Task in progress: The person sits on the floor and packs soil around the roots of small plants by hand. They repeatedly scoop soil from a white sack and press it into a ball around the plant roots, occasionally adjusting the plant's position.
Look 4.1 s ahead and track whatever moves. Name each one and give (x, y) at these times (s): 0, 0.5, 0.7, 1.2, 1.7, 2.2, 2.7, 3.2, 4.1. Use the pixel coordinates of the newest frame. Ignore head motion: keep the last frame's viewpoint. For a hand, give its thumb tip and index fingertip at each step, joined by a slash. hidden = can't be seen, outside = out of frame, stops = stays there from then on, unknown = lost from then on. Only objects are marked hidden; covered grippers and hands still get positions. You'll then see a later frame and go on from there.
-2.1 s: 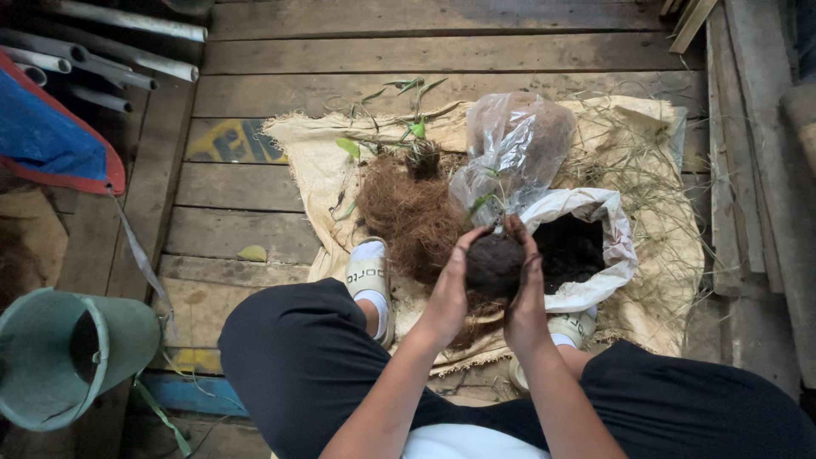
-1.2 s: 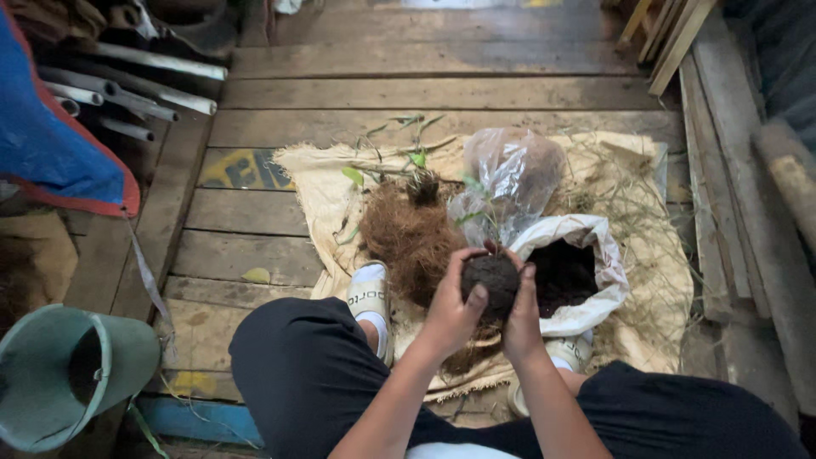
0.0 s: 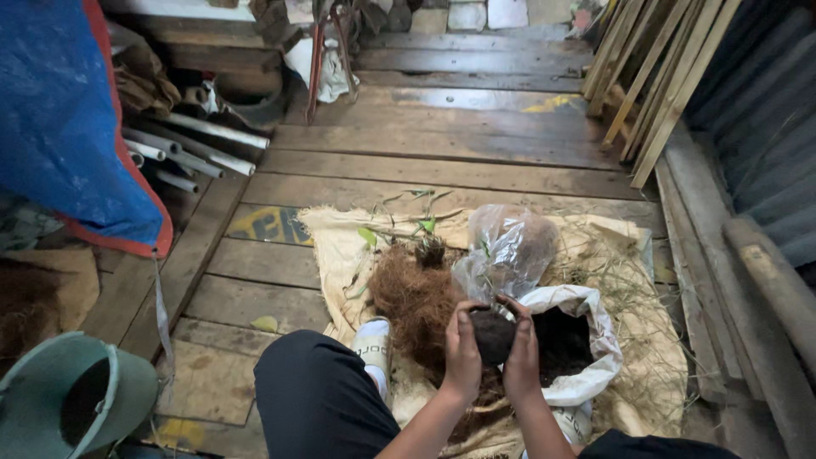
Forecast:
dark soil ball with a small green plant: (492, 335) (496, 329) (498, 320) (503, 256) (524, 232) (508, 228) (493, 242) (492, 242) (474, 253)
left hand: (460, 310)/(486, 311) (483, 315)/(486, 302) (475, 303)/(490, 293) (469, 269)/(479, 213) (504, 243)/(512, 191) (507, 240)/(511, 195) (493, 245)/(495, 205) (489, 231)/(498, 216) (476, 230)/(481, 226)
right hand: (529, 318)/(502, 300) (531, 307)/(515, 288) (536, 303)/(519, 283) (546, 229)/(510, 231) (558, 213)/(532, 205) (538, 233)/(523, 188) (483, 284)/(510, 210) (477, 281)/(508, 214) (464, 298)/(486, 216)

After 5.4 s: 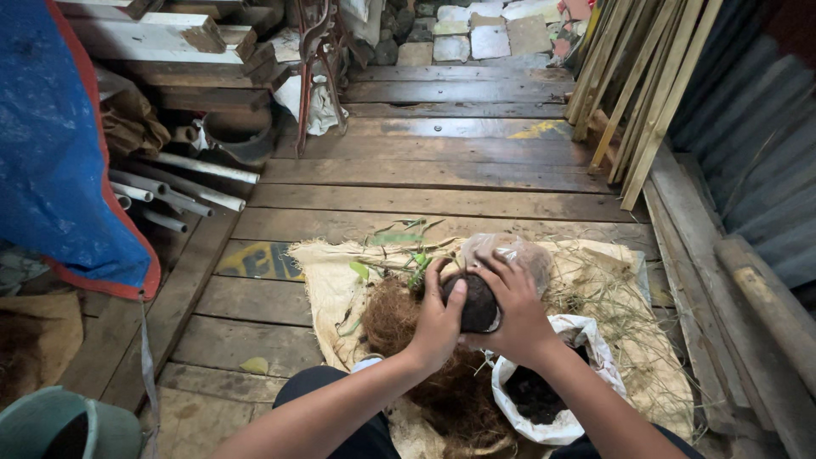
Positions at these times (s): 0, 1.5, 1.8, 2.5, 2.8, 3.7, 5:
dark soil ball with a small green plant: (473, 302) (481, 304) (481, 306) (479, 326) (477, 328) (497, 277) (472, 303)
left hand: (461, 284)/(446, 258) (483, 291)/(472, 246) (490, 334)/(489, 263) (498, 367)/(468, 295) (500, 363)/(472, 294) (475, 264)/(494, 250) (472, 302)/(472, 272)
right hand: (461, 343)/(474, 265) (480, 344)/(485, 274) (482, 347)/(484, 291) (490, 351)/(475, 305) (479, 357)/(473, 307) (487, 319)/(511, 250) (461, 336)/(464, 276)

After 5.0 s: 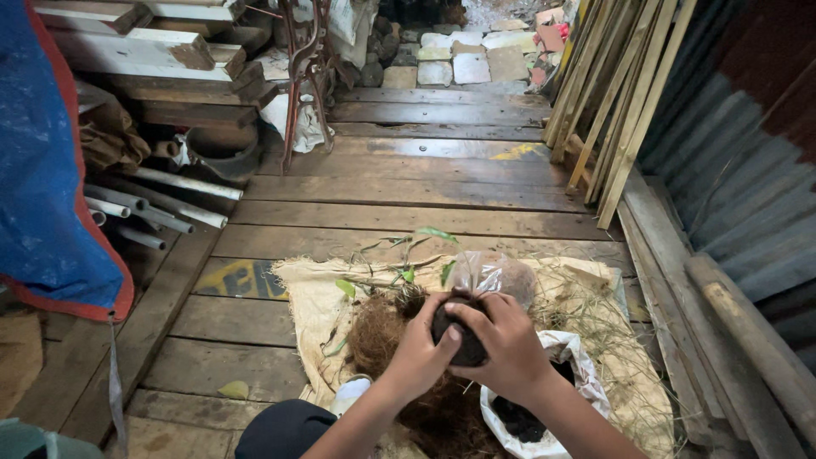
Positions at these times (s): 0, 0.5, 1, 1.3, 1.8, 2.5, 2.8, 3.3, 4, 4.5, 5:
dark soil ball with a small green plant: (462, 330) (468, 336) (461, 344) (452, 356) (424, 336) (415, 360) (433, 360) (420, 339) (424, 358) (425, 362) (442, 348)
left hand: (462, 330)/(460, 299) (464, 345)/(471, 307) (458, 346)/(466, 315) (404, 308)/(462, 315) (371, 301)/(428, 300) (347, 311)/(381, 293) (360, 312)/(408, 297) (367, 311)/(414, 307) (356, 325)/(398, 305) (341, 313)/(389, 289) (375, 317)/(440, 297)
right hand: (450, 364)/(453, 303) (450, 364)/(457, 315) (445, 381)/(450, 318) (437, 400)/(443, 332) (439, 368)/(445, 294) (444, 343)/(405, 327) (453, 332)/(430, 325) (475, 327)/(446, 283) (466, 343)/(420, 307) (394, 380)/(413, 339) (463, 310)/(449, 267)

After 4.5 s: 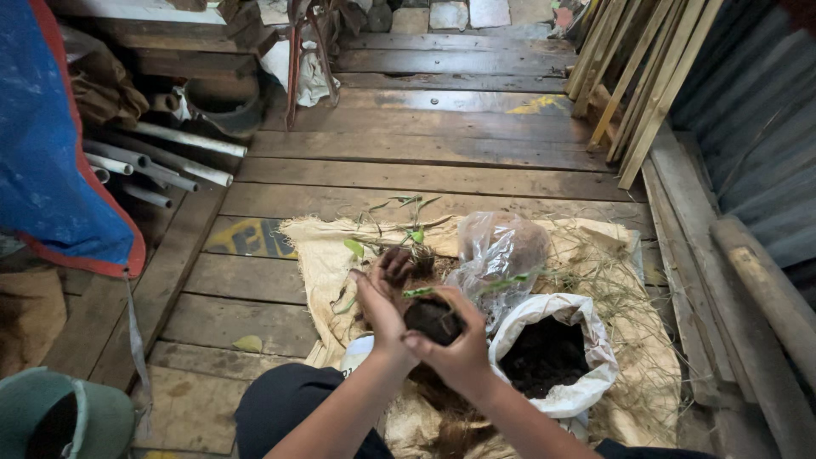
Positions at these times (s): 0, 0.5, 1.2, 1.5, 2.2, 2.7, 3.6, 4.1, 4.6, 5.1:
dark soil ball with a small green plant: (433, 324) (451, 310) (478, 312) (501, 326) (488, 323) (486, 326) (480, 325) (448, 346) stops
left hand: (347, 272)/(398, 248) (382, 278)/(451, 257) (447, 285)/(478, 279) (485, 311)/(492, 290) (486, 314)/(484, 298) (490, 327)/(484, 301) (456, 309)/(473, 288) (413, 320)/(464, 322) (441, 327)/(450, 313) (450, 335)/(449, 320)
right hand: (401, 342)/(422, 300) (476, 273)/(461, 226) (476, 343)/(494, 275) (490, 353)/(509, 284) (487, 357)/(500, 288) (516, 353)/(501, 293) (499, 339)/(497, 299) (466, 372)/(463, 324) (474, 376)/(477, 332) (474, 382)/(471, 332)

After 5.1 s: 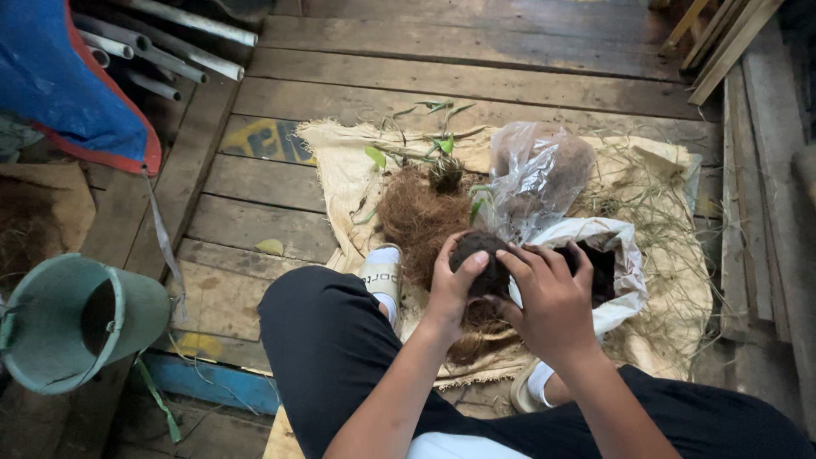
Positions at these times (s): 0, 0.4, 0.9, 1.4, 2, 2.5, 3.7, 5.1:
dark soil ball with a small green plant: (482, 264) (479, 268) (475, 266) (479, 270) (476, 281) (484, 294) (496, 277) (493, 295)
left hand: (481, 255)/(480, 238) (463, 248)/(478, 238) (467, 257)/(470, 237) (457, 254)/(472, 231) (437, 242)/(475, 238) (421, 246)/(486, 263) (431, 274)/(470, 250) (429, 266)/(469, 255)
right hand: (501, 304)/(505, 253) (492, 304)/(492, 252) (483, 303)/(491, 254) (481, 314)/(495, 244) (482, 320)/(492, 250) (545, 280)/(515, 229) (494, 284)/(517, 225) (536, 264)/(520, 238)

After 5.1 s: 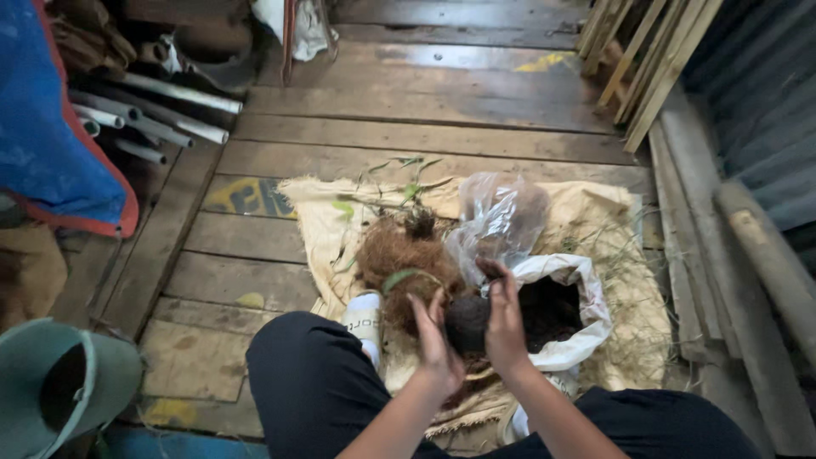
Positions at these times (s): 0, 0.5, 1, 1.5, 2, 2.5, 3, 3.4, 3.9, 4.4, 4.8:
dark soil ball with a small green plant: (468, 321) (467, 302) (536, 275) (521, 268) (506, 273) (513, 259) (544, 269) (536, 281) (526, 293) (515, 290) (510, 291)
left hand: (406, 299)/(444, 287) (376, 267)/(436, 244) (520, 325)/(509, 251) (504, 305)/(506, 233) (493, 311)/(494, 237) (502, 297)/(489, 233) (508, 304)/(517, 257) (510, 305)/(500, 248) (509, 339)/(503, 267) (500, 325)/(499, 264) (502, 325)/(495, 258)
right hand: (501, 287)/(486, 266) (452, 320)/(465, 279) (525, 283)/(539, 238) (507, 283)/(523, 242) (502, 281)/(515, 249) (524, 260)/(521, 239) (558, 258)/(542, 243) (548, 280)/(536, 246) (519, 311)/(525, 253) (514, 299)/(513, 250) (519, 278)/(518, 247)

